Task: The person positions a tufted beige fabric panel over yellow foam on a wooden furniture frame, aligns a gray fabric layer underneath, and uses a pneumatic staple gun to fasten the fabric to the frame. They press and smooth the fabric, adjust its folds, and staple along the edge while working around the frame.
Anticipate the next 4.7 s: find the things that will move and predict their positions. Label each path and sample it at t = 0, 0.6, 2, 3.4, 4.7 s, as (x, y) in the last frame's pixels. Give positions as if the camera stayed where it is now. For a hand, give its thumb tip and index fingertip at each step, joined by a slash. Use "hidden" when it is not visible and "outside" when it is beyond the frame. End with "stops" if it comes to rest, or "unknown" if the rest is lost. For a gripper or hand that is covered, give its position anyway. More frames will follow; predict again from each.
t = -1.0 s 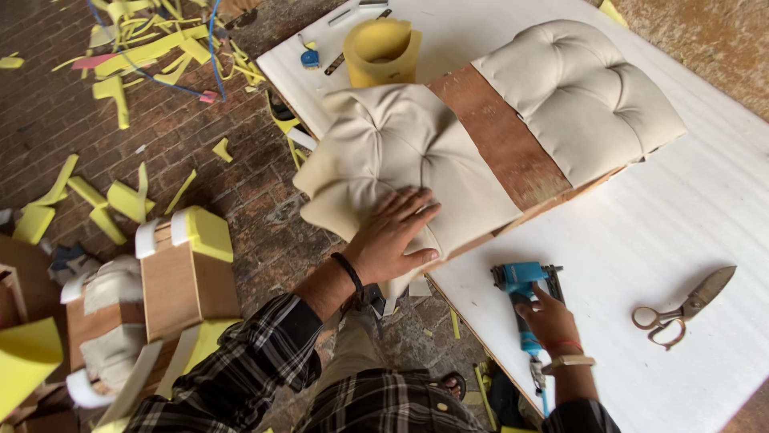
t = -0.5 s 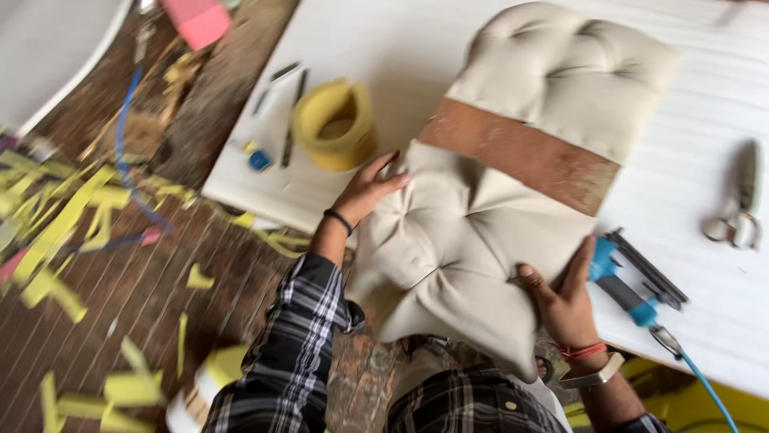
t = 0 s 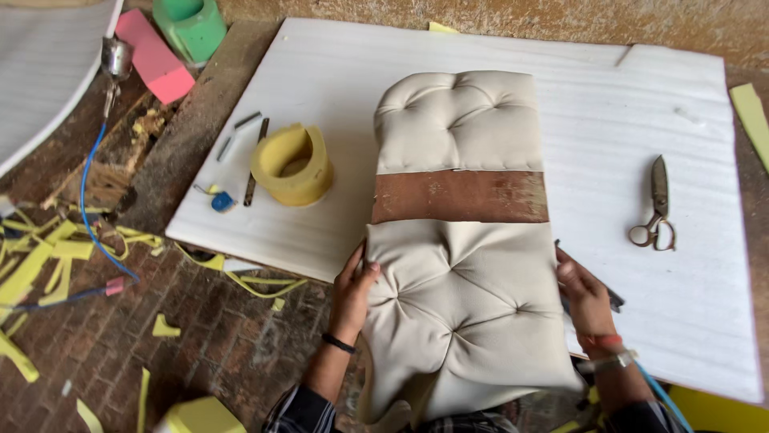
wooden furniture frame with tufted beige upholstery: (461, 216) (452, 228) (482, 216) stops
left hand: (373, 264)/(366, 239) (420, 311)/(395, 296) (366, 244)/(332, 216) (591, 252)/(598, 250) (597, 258)/(602, 255)
right hand: (563, 261)/(552, 251) (623, 298)/(624, 280) (613, 237)/(650, 213) (630, 300)/(609, 282) (627, 316)/(638, 289)

